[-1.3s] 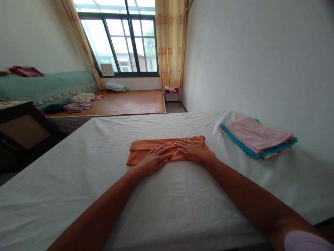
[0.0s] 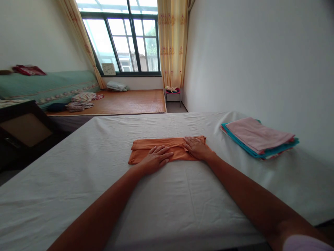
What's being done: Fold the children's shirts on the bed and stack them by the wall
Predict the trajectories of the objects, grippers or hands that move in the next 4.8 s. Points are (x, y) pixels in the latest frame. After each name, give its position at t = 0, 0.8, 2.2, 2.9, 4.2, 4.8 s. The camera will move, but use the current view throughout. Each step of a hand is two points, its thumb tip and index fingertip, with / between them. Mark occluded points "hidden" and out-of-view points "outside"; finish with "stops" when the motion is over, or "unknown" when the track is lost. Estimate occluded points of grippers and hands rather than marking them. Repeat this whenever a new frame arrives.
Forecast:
orange shirt: (171, 149) (168, 150) (194, 148) (197, 146) (189, 148) (185, 148)
left hand: (169, 161)/(174, 153) (139, 145)/(135, 142) (192, 135)/(193, 126) unknown
right hand: (185, 147)/(183, 140) (191, 142)/(191, 137) (211, 132)/(207, 129) (178, 148)/(175, 140) (198, 141)/(197, 137) (180, 157)/(181, 142)

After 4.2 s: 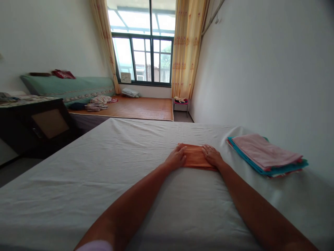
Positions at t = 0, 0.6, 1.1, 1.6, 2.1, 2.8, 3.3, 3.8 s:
orange shirt: (195, 156) (192, 154) (212, 135) (238, 143) (265, 150) stops
left hand: (186, 157)/(186, 147) (189, 155)/(190, 145) (187, 150)/(188, 147) (188, 153)/(189, 151) (185, 161)/(188, 158) (164, 169)/(170, 162) (162, 169)/(169, 163) (163, 173)/(168, 163)
right hand: (203, 150)/(202, 146) (186, 162)/(188, 148) (225, 134)/(225, 132) unknown

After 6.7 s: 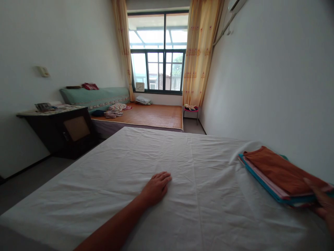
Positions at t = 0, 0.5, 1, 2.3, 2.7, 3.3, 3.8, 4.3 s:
orange shirt: (283, 171) (240, 156) (197, 141) (126, 159) (87, 155) (108, 166) (114, 168) (87, 165)
light pink shirt: (272, 185) (243, 175) (208, 163) (135, 159) (121, 178) (137, 175) (135, 166) (111, 162)
green and pink striped shirt: hidden hidden (211, 118) (123, 134) (122, 155) stops
turquoise shirt: (274, 194) (249, 158) (226, 125) (144, 149) (150, 181) stops
coral red printed shirt: hidden hidden hidden (153, 147) (157, 143) (159, 147) (162, 147) (162, 147)
white shirt: hidden hidden hidden (151, 125) (160, 131) (170, 152) (174, 153) (175, 154)
left hand: (165, 186)/(173, 179) (166, 186)/(173, 179) (161, 176)/(168, 170) (126, 144)/(128, 144) (67, 137)/(72, 136) (134, 175)/(136, 170) (124, 143)/(124, 145) (86, 136)/(86, 135)

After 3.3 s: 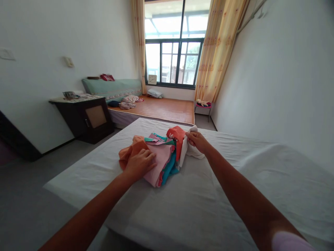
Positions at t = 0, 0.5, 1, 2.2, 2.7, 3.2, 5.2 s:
orange shirt: (131, 151) (139, 152) (114, 147) (140, 153) stops
light pink shirt: (158, 162) (158, 154) (134, 147) (149, 172) stops
green and pink striped shirt: (158, 140) (158, 140) (158, 140) (149, 123) (159, 154) stops
turquoise shirt: (169, 167) (169, 167) (169, 167) (169, 167) (168, 157) (157, 130) (170, 130)
coral red printed shirt: (177, 138) (180, 139) (180, 139) (180, 139) (180, 139) (180, 139) (155, 132)
white shirt: (190, 144) (193, 146) (195, 147) (199, 148) stops
left hand: (155, 161)/(156, 157) (147, 131)/(147, 132) (113, 121)/(112, 121) (132, 106)/(130, 105) (162, 155)/(161, 157) (144, 105)/(143, 106) (129, 105)/(127, 104)
right hand: (187, 132)/(190, 140) (200, 147)/(195, 156) (197, 153)/(195, 158) (193, 158)/(193, 162) (193, 159)/(193, 163) (193, 159)/(192, 162) (197, 157)/(193, 154)

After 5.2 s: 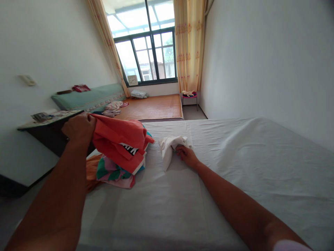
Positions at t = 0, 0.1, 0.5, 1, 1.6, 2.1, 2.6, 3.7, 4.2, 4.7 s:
light pink shirt: (123, 183) (123, 183) (123, 183) (123, 183) (123, 183) (123, 183) (123, 183) (123, 183) (120, 183) (145, 146)
turquoise shirt: (148, 137) (148, 137) (148, 137) (148, 137) (148, 137) (148, 137) (148, 137) (148, 137) (130, 130) (98, 167)
coral red printed shirt: (121, 142) (124, 147) (144, 151) (144, 151) (144, 151) (144, 151) (144, 151) (144, 151) (125, 151) (112, 180)
white shirt: (171, 148) (171, 148) (175, 148) (164, 125) (116, 154) (128, 159) (112, 163) hidden (100, 158) (128, 183)
left hand: (93, 118)/(90, 118) (105, 124)/(102, 120) (171, 144)/(173, 143) (139, 101)/(139, 100) (82, 132)/(81, 131) (119, 145)/(119, 140) (88, 141)/(86, 135) unknown
right hand: (180, 152)/(176, 151) (180, 152)/(176, 149) (180, 154)/(176, 144) (178, 154)/(174, 147) (178, 155)/(174, 154) (178, 156)/(174, 156) (177, 156)/(173, 156) (159, 148)/(160, 143) (122, 139)/(122, 138) (137, 135)/(138, 137)

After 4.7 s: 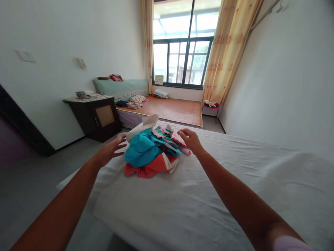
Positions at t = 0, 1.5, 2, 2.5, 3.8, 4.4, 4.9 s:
light pink shirt: (182, 147) (179, 145) (230, 165) (223, 163) (226, 183) (230, 170) (233, 176)
left hand: (124, 140)/(126, 137) (155, 148)/(157, 137) (180, 153)/(184, 144) (208, 169)/(211, 169) (194, 156)/(195, 154) (196, 150)/(193, 141) (200, 165)/(205, 162)
right hand: (177, 134)/(175, 135) (188, 116)/(181, 121) (263, 151)/(267, 149) (246, 176)/(245, 170) (272, 190)/(260, 179) (271, 165)/(281, 154) (266, 179)/(265, 172)

